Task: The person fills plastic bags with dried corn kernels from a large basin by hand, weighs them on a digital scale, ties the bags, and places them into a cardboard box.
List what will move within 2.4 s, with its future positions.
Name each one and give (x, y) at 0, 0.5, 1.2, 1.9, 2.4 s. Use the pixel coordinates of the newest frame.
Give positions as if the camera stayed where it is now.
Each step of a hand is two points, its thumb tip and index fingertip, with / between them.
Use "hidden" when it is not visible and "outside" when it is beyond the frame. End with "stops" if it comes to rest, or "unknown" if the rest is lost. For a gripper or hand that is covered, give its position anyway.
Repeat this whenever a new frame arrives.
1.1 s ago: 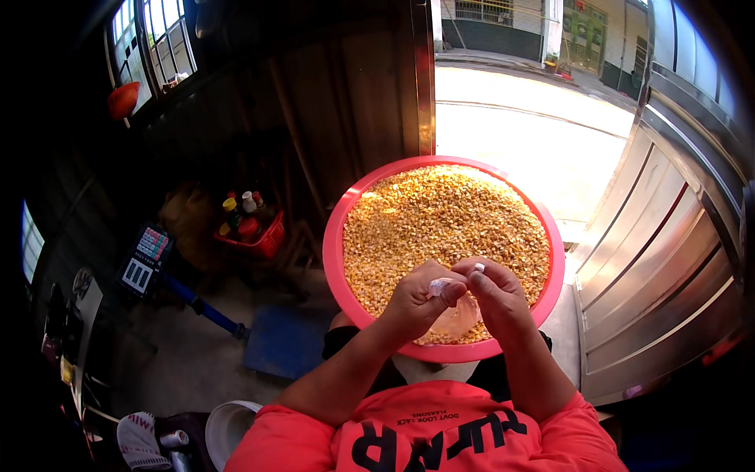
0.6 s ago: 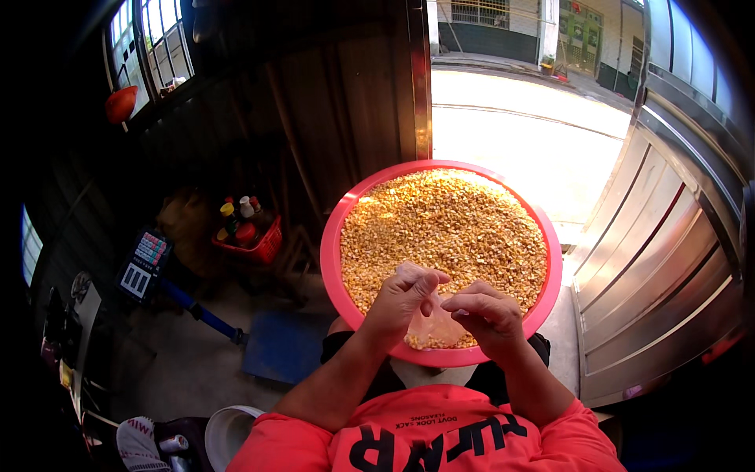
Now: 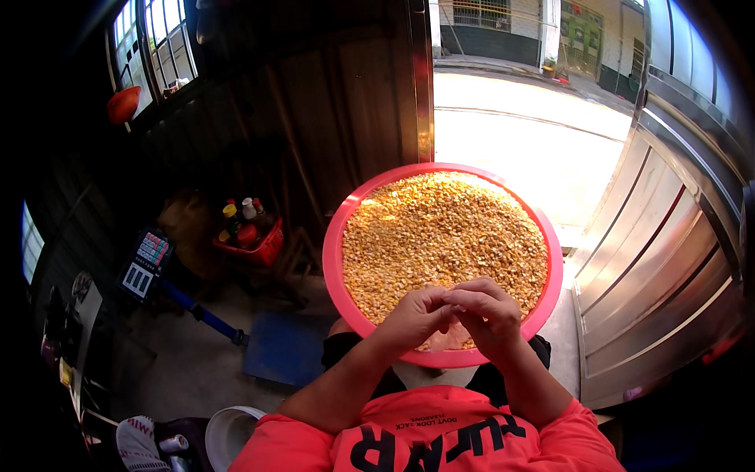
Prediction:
small clear plastic bag of corn kernels: (446, 334) (457, 330) (448, 332) (464, 299) (584, 356)
left hand: (461, 309)/(465, 308) (468, 313)/(466, 313) (444, 302)/(438, 298) (399, 294)/(398, 288) (397, 297)/(397, 290)
right hand: (455, 307)/(451, 297) (469, 298)/(470, 278) (449, 313)/(451, 308) (495, 254)/(487, 255) (636, 331)/(629, 326)

